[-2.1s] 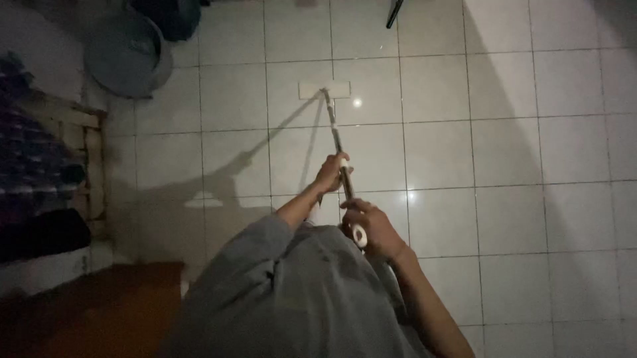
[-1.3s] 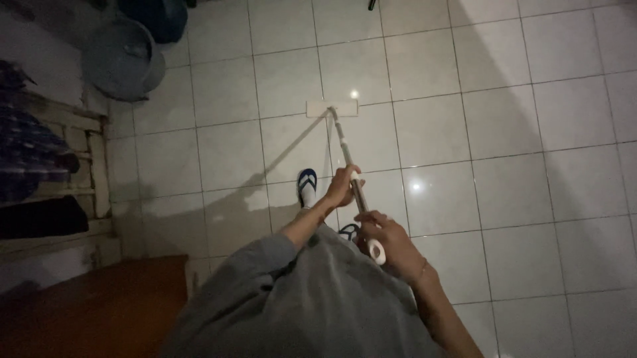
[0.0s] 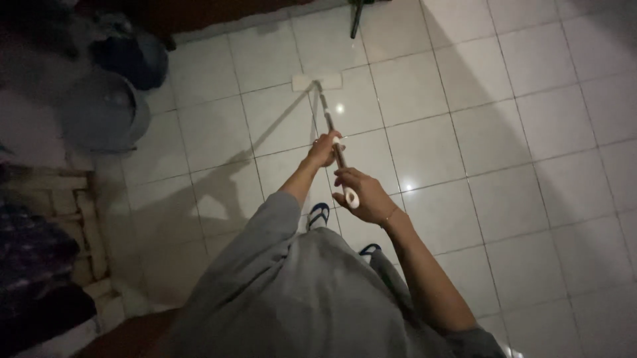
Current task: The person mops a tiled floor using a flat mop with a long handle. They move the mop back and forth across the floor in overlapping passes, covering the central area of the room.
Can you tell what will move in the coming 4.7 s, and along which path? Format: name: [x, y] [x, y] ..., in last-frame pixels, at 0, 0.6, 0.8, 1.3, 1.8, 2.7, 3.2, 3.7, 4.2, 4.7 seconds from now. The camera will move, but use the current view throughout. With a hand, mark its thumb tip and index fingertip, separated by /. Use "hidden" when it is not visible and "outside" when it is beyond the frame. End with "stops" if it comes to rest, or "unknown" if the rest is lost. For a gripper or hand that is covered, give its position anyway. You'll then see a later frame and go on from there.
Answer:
flat mop with long handle: [329, 121] [343, 194] [348, 203] [346, 171] [346, 107] [369, 185] [374, 169] [366, 120] [360, 117] [352, 172]
left hand: [342, 150]/[342, 135] [360, 220]/[355, 207] [365, 229]/[361, 216] [357, 200]/[360, 186] [355, 146]/[358, 130] [379, 218]/[382, 201] [383, 202]/[383, 188] [369, 160]/[374, 143] [364, 154]/[367, 139] [354, 202]/[360, 185]
right hand: [333, 196]/[336, 187] [377, 307]/[355, 278] [380, 321]/[359, 291] [367, 270]/[355, 250] [367, 187]/[360, 173] [402, 293]/[390, 281] [395, 272]/[392, 264] [386, 203]/[384, 200] [380, 200]/[377, 196] [376, 274]/[375, 265]

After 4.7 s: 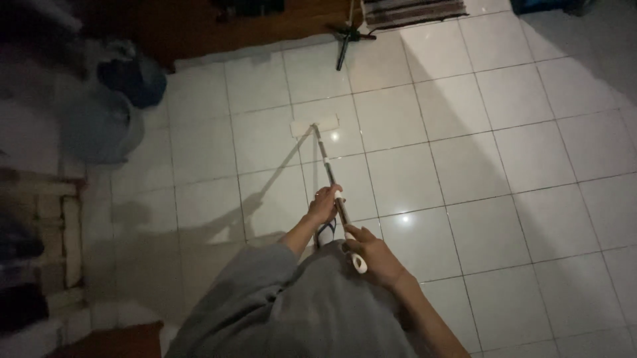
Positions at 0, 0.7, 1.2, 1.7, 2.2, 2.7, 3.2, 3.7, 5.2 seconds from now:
flat mop with long handle: [330, 172] [288, 238] [250, 185] [238, 157] [243, 196] [238, 250] [205, 225] [164, 210] [234, 290]
left hand: [336, 205]/[341, 190] [309, 254]/[305, 242] [275, 207]/[273, 195] [263, 184]/[261, 171] [267, 223]/[265, 209] [269, 269]/[264, 255] [244, 234]/[234, 228] [211, 216]/[201, 207] [262, 269]/[254, 269]
right hand: [344, 259]/[344, 251] [313, 343]/[299, 333] [260, 265]/[256, 261] [238, 230]/[237, 225] [255, 284]/[250, 275] [280, 338]/[261, 329] [235, 296]/[232, 290] [192, 266]/[191, 261] [300, 283]/[295, 284]

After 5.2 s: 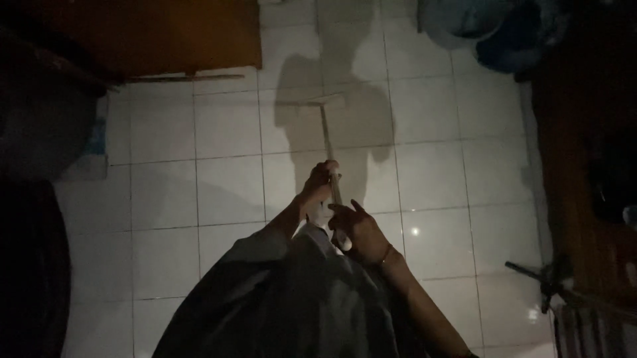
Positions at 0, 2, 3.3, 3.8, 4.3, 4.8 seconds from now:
flat mop with long handle: [328, 148] [268, 76] [267, 131] [263, 79] [264, 33] [235, 77]
left hand: [338, 173]/[338, 163] [292, 104]/[289, 97] [285, 163]/[284, 159] [277, 113]/[279, 113] [278, 81]/[280, 71] [249, 120]/[253, 114]
right hand: [332, 233]/[331, 227] [285, 134]/[284, 129] [254, 200]/[240, 196] [230, 132]/[229, 128] [215, 67]/[221, 62] [177, 128]/[175, 116]

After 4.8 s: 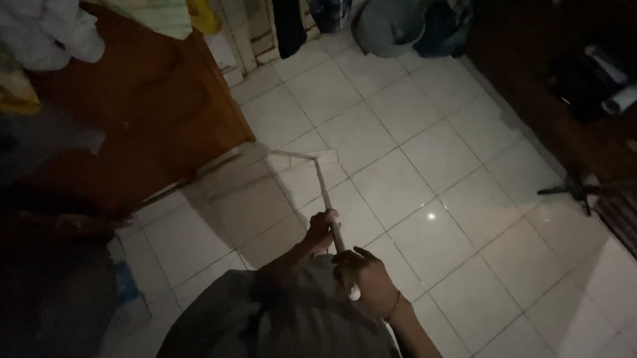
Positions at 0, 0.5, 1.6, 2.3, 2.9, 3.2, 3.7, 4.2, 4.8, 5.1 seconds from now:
flat mop with long handle: [326, 199] [331, 301] [385, 175] [386, 243] [391, 321] [415, 307] [455, 234] [468, 252] [439, 316] [441, 304]
left hand: [340, 224]/[336, 216] [335, 313]/[335, 305] [370, 200]/[374, 194] [373, 253]/[370, 259] [360, 326]/[372, 322] [383, 318]/[393, 309] [408, 247]/[425, 237] [430, 263]/[439, 255] [403, 322]/[408, 312] [407, 310]/[412, 300]
right hand: [346, 285]/[336, 275] outside [362, 245]/[362, 237] [358, 346]/[353, 328] outside outside [422, 301]/[426, 296] [444, 304]/[453, 304] outside outside

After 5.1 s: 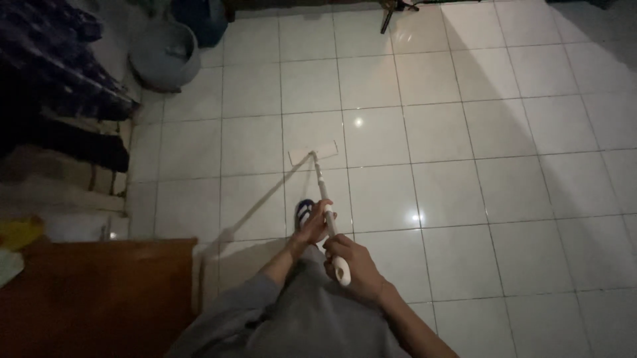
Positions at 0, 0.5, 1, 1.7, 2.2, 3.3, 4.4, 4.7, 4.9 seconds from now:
flat mop with long handle: [323, 190] [311, 121] [310, 96] [338, 155] [336, 133] [336, 87] [367, 115] [363, 90] [361, 76]
left hand: [334, 215]/[331, 205] [319, 160]/[323, 145] [316, 142]/[322, 127] [348, 187]/[347, 179] [344, 163]/[345, 152] [342, 128]/[345, 114] [370, 150]/[371, 143] [361, 130]/[368, 118] [358, 116]/[367, 104]
right hand: [326, 263]/[326, 258] [310, 169]/[314, 172] [304, 144]/[310, 145] [332, 225]/[340, 224] [338, 194]/[338, 195] [341, 136]/[342, 136] [368, 179]/[365, 172] [363, 139]/[364, 135] [359, 121]/[362, 120]

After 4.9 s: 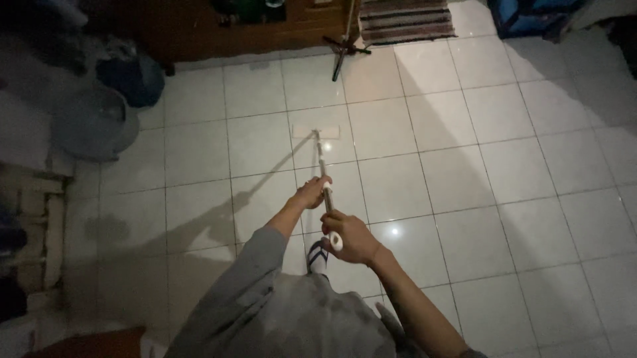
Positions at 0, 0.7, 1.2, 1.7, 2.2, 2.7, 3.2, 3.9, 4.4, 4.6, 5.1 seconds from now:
flat mop with long handle: [322, 167] [366, 222] [428, 312] [416, 258] [398, 180] [398, 224] [389, 351] [333, 326] [301, 259] [299, 260] [292, 310]
left hand: [323, 197]/[332, 183] [362, 245]/[367, 232] [421, 320]/[421, 310] [403, 277]/[409, 261] [390, 204]/[394, 193] [392, 249]/[398, 232] [392, 357]/[391, 337] [343, 323]/[345, 308] [315, 271]/[319, 254] [314, 272]/[317, 256] [310, 316]/[307, 301]
right hand: [323, 241]/[327, 236] [392, 336]/[391, 321] outside outside [418, 255]/[420, 252] [430, 323]/[429, 319] outside outside [320, 357]/[316, 355] [316, 357]/outside outside

